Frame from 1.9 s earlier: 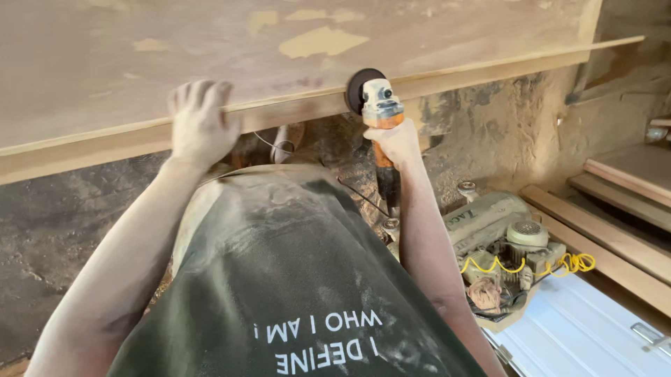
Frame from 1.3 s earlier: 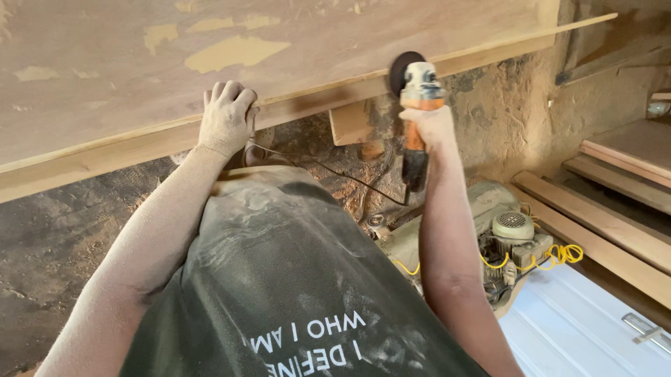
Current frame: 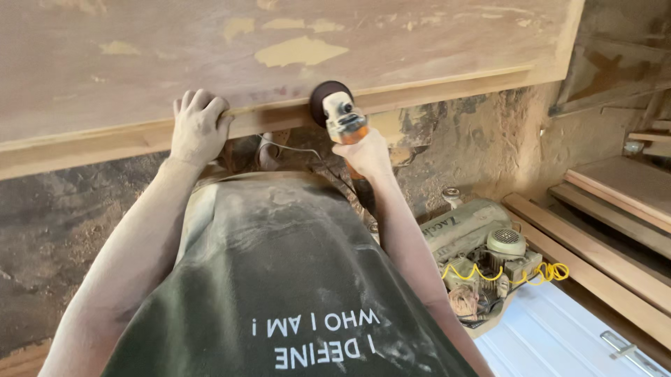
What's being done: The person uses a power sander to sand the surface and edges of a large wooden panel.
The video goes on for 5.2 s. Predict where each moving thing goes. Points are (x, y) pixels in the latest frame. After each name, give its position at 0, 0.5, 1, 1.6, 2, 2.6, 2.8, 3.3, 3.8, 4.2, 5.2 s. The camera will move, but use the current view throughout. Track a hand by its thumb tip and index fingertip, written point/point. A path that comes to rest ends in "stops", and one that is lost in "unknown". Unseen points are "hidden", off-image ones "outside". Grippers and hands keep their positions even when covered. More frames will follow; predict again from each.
orange and white power sander: (348, 130) (449, 119) (434, 115) (349, 114) (458, 115) (369, 128) (341, 131) (408, 124) (460, 117) (484, 127) (333, 176)
long thin wooden strip: (267, 106) (283, 105) (279, 104) (279, 98) (281, 98) (246, 109) (252, 108) (260, 106) (265, 107) (259, 110) (199, 112)
left hand: (230, 118)/(227, 112) (220, 120)/(216, 117) (221, 120)/(219, 115) (230, 110)/(226, 107) (223, 111)/(220, 107) (183, 135)/(167, 112) (244, 119)/(239, 108) (240, 114)/(238, 110) (239, 116)/(232, 113) (242, 117)/(238, 108) (70, 150)/(71, 136)
right hand: (336, 149)/(346, 139) (435, 122)/(439, 112) (420, 117)/(424, 105) (339, 135)/(348, 124) (447, 114)/(452, 106) (358, 151)/(369, 129) (333, 154)/(343, 139) (394, 140)/(401, 129) (446, 120)/(449, 111) (477, 120)/(482, 108) (324, 184)/(324, 168)

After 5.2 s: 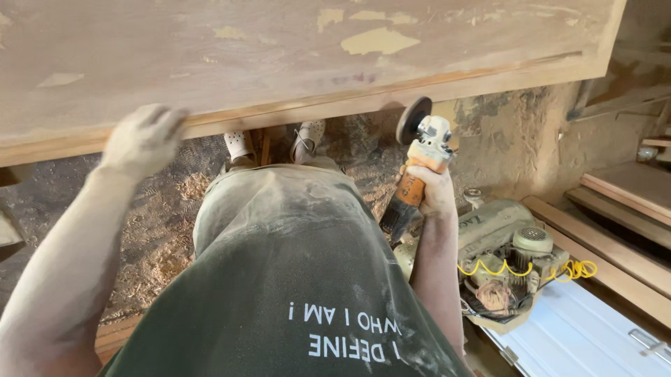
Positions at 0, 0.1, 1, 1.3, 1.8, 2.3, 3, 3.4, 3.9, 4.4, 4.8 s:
orange and white power sander: (421, 163) (407, 165) (328, 139) (348, 137) (321, 131) (302, 127) (423, 122) (487, 112) (406, 111) (413, 112) (516, 105)
long thin wooden strip: (294, 103) (289, 101) (268, 105) (276, 105) (272, 100) (291, 97) (345, 96) (359, 95) (352, 93) (374, 92) (390, 84)
left hand: (185, 131)/(183, 118) (209, 131)/(206, 113) (238, 112)/(235, 105) (128, 138)/(124, 113) (189, 109)/(188, 115) (213, 109)/(208, 107) (213, 121)/(208, 121) (221, 122)/(218, 122) (222, 118)/(218, 118) (219, 121)/(216, 123) (207, 123)/(205, 120)
right hand: (414, 170)/(412, 156) (395, 171)/(394, 159) (317, 161)/(324, 149) (335, 160)/(339, 147) (313, 156)/(317, 145) (296, 150)/(306, 140) (405, 131)/(409, 121) (475, 112)/(477, 103) (393, 130)/(398, 117) (403, 133)/(406, 122) (503, 109)/(508, 99)

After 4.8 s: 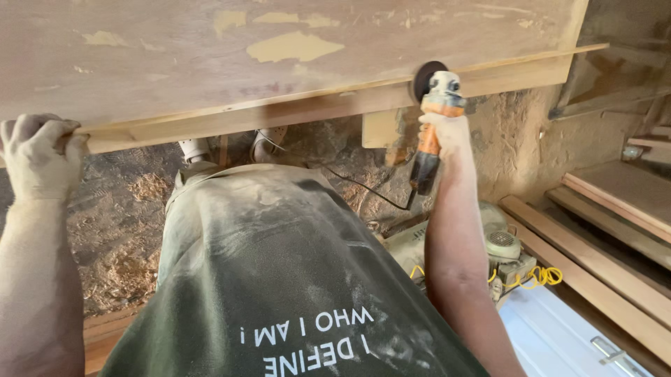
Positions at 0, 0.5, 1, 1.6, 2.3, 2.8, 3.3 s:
orange and white power sander: (438, 117) (450, 129) (360, 154) (278, 135) (410, 117) (473, 110) (323, 122)
long thin wooden strip: (306, 94) (292, 96) (262, 99) (222, 102) (253, 97) (255, 100) (268, 97)
left hand: (77, 146)/(75, 142) (191, 133)/(181, 118) (206, 112)/(215, 104) (176, 112)/(173, 106) (159, 114)/(158, 114) stops
right hand: (424, 121)/(430, 110) (434, 133)/(439, 121) (342, 168)/(348, 157) (270, 157)/(284, 147) (396, 122)/(400, 112) (462, 105)/(464, 92) (321, 148)/(327, 130)

